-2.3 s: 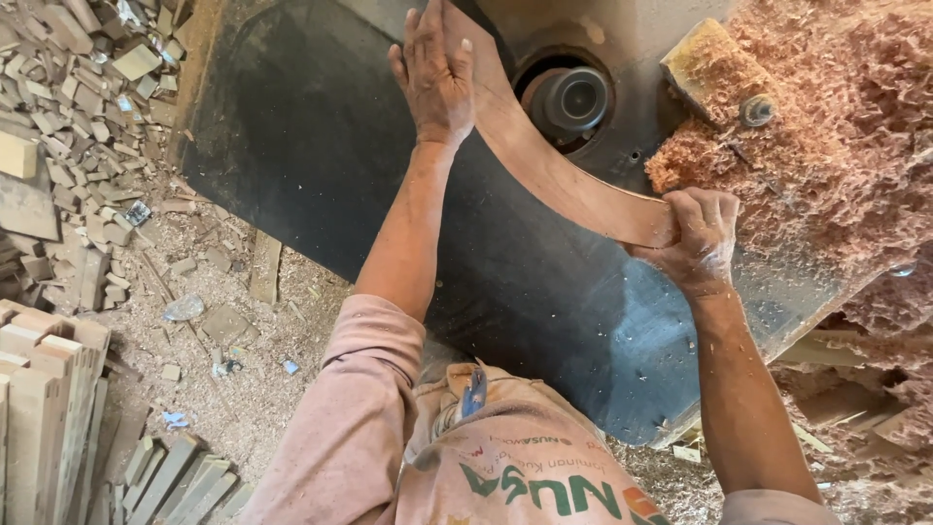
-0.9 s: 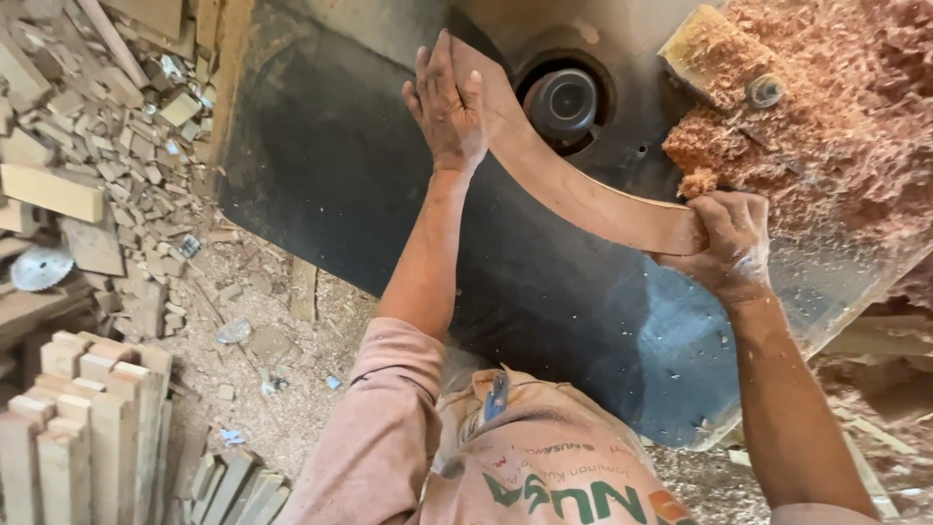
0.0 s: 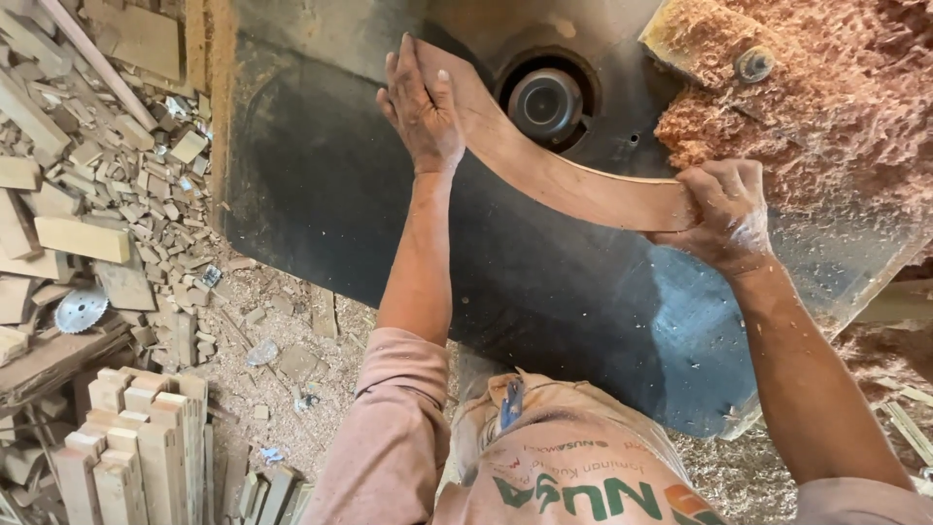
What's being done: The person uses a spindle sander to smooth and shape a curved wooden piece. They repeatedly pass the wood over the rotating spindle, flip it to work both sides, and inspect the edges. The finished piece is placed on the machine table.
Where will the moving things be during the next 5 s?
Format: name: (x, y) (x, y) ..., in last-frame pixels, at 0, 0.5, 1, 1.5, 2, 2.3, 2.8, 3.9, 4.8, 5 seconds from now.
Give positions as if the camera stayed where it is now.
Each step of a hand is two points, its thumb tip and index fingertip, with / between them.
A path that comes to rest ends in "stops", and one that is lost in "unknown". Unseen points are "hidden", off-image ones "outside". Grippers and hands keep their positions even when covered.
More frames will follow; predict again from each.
curved wooden piece: (536, 174) (532, 168) (527, 165) (524, 164) (519, 162) (517, 159) (512, 192) (649, 386) (666, 416) (675, 410)
left hand: (440, 73)/(409, 40) (432, 66)/(400, 34) (425, 62)/(394, 31) (420, 60)/(390, 29) (415, 56)/(386, 26) (411, 54)/(382, 24) (411, 88)/(373, 60) (515, 394)/(496, 348) (512, 451)/(531, 436) (500, 453)/(513, 449)
right hand: (645, 227)/(681, 180) (634, 220)/(674, 171) (631, 213)/(671, 172) (628, 214)/(667, 167) (628, 213)/(663, 163) (622, 210)/(660, 161) (623, 231)/(650, 196) (536, 392)/(578, 374) (636, 417)/(654, 406) (577, 414)/(615, 423)

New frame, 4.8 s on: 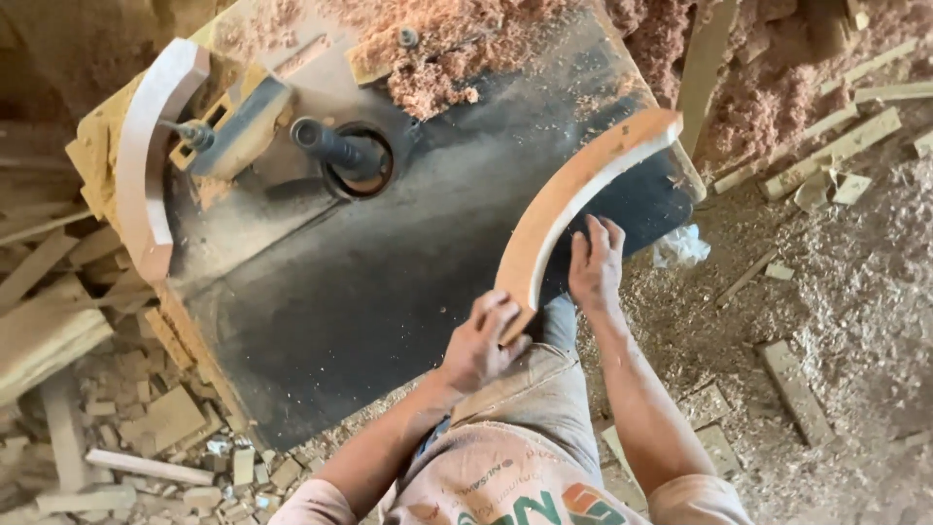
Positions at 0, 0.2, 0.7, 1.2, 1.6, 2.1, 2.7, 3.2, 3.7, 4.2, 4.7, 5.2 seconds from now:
curved wooden piece: (561, 197) (586, 199) (635, 197) (754, 356) (532, 335) (459, 331) (442, 328) (430, 304) (442, 208) (457, 178) (450, 176) (444, 178)
left hand: (529, 338)/(516, 308) (543, 362)/(542, 346) (529, 299)/(527, 289) (526, 303)/(525, 285) (446, 308)/(429, 282) (372, 311)/(331, 314) (421, 317)/(380, 355) (415, 302)/(374, 341) (417, 325)/(370, 332) (424, 300)/(386, 289) (418, 301)/(390, 286) (416, 301)/(387, 286)
right hand: (580, 233)/(587, 217) (549, 275)/(582, 255) (587, 297)/(633, 276) (717, 363)/(747, 381) (607, 429)/(601, 369) (468, 189)/(461, 167) (488, 79)/(466, 67) (544, 268)/(524, 243) (564, 143)/(538, 133) (542, 146)/(569, 95) (557, 156)/(569, 137) (558, 167)/(571, 151)

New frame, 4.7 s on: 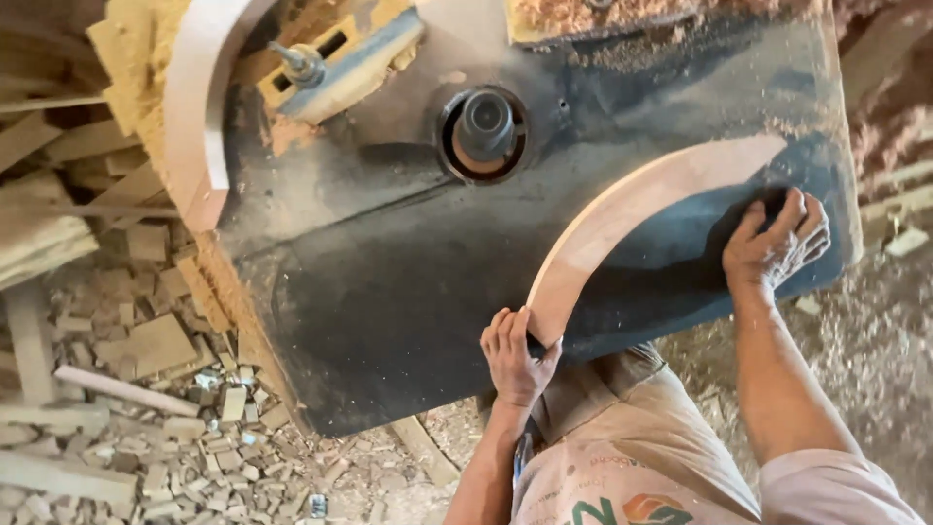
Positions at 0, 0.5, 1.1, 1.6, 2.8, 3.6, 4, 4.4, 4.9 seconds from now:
curved wooden piece: (630, 201) (625, 203) (655, 193) (627, 221) (614, 236) (711, 259) (433, 300) (506, 314) (522, 291)
left hand: (552, 333)/(527, 314) (553, 336)/(522, 312) (583, 335)/(536, 310) (569, 335)/(531, 317) (560, 338)/(510, 328) (632, 361)/(628, 355) (548, 367)/(559, 343) (575, 352)/(572, 351) (422, 324)/(343, 276)
right hand: (763, 207)/(792, 191) (751, 215)/(781, 204) (745, 207)/(810, 167) (721, 193)/(755, 136) (729, 214)/(757, 151) (819, 396)/outside (562, 391)/(535, 331) (589, 289)/(562, 269) (646, 241)/(663, 222)

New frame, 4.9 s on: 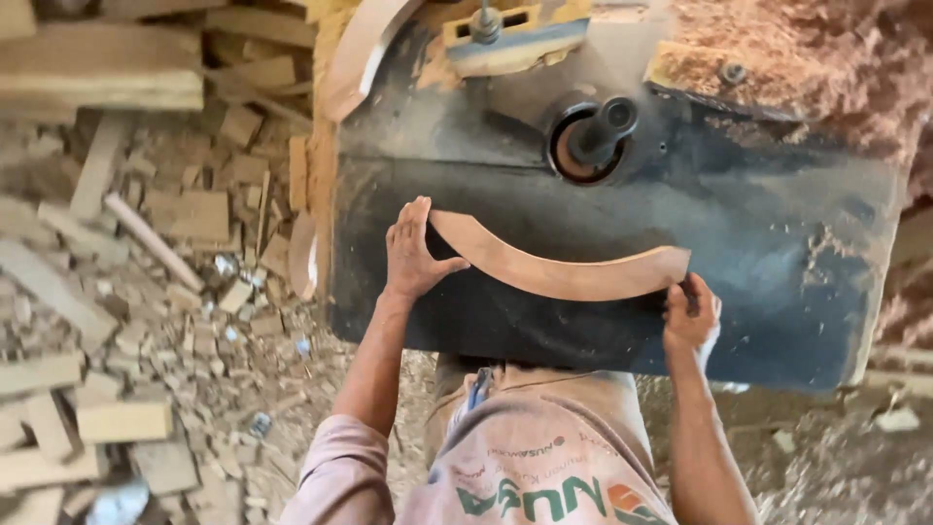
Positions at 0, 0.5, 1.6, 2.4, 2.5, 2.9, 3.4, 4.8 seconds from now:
curved wooden piece: (561, 279) (579, 244) (621, 179) (622, 165) (620, 164) (618, 165) (613, 165) (591, 174)
left hand: (471, 268)/(429, 201) (493, 233)/(458, 168) (520, 165)/(480, 110) (515, 153)/(476, 101) (514, 152)/(475, 100) (514, 153)/(474, 99) (510, 153)/(471, 101) (492, 171)/(448, 111)
right hand: (678, 284)/(698, 275) (691, 251)/(715, 249) (715, 180)/(742, 174) (713, 164)/(739, 155) (713, 161)/(739, 154) (711, 160)/(736, 156) (706, 157)/(730, 151) (684, 163)/(708, 153)

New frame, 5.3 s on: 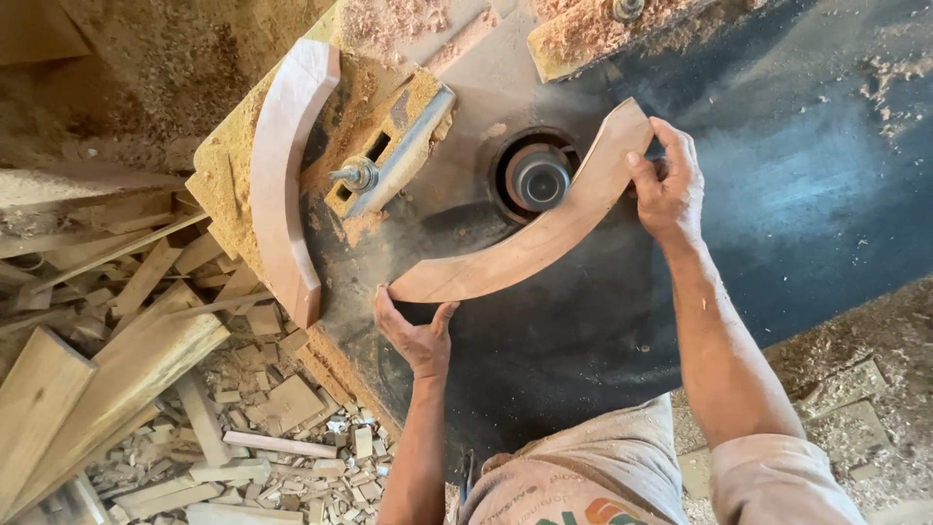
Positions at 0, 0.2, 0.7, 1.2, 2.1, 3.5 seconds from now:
curved wooden piece: (554, 235) (550, 239) (539, 251) (529, 262) (525, 293) (583, 205)
left hand: (460, 305)/(382, 286) (456, 310)/(379, 291) (449, 322)/(373, 302) (443, 331)/(370, 312) (439, 352)/(370, 327) (473, 272)/(401, 255)
right hand: (636, 152)/(655, 123) (631, 156)/(650, 128) (619, 171)/(638, 142) (612, 184)/(629, 155) (614, 217)/(633, 188) (669, 127)/(692, 93)

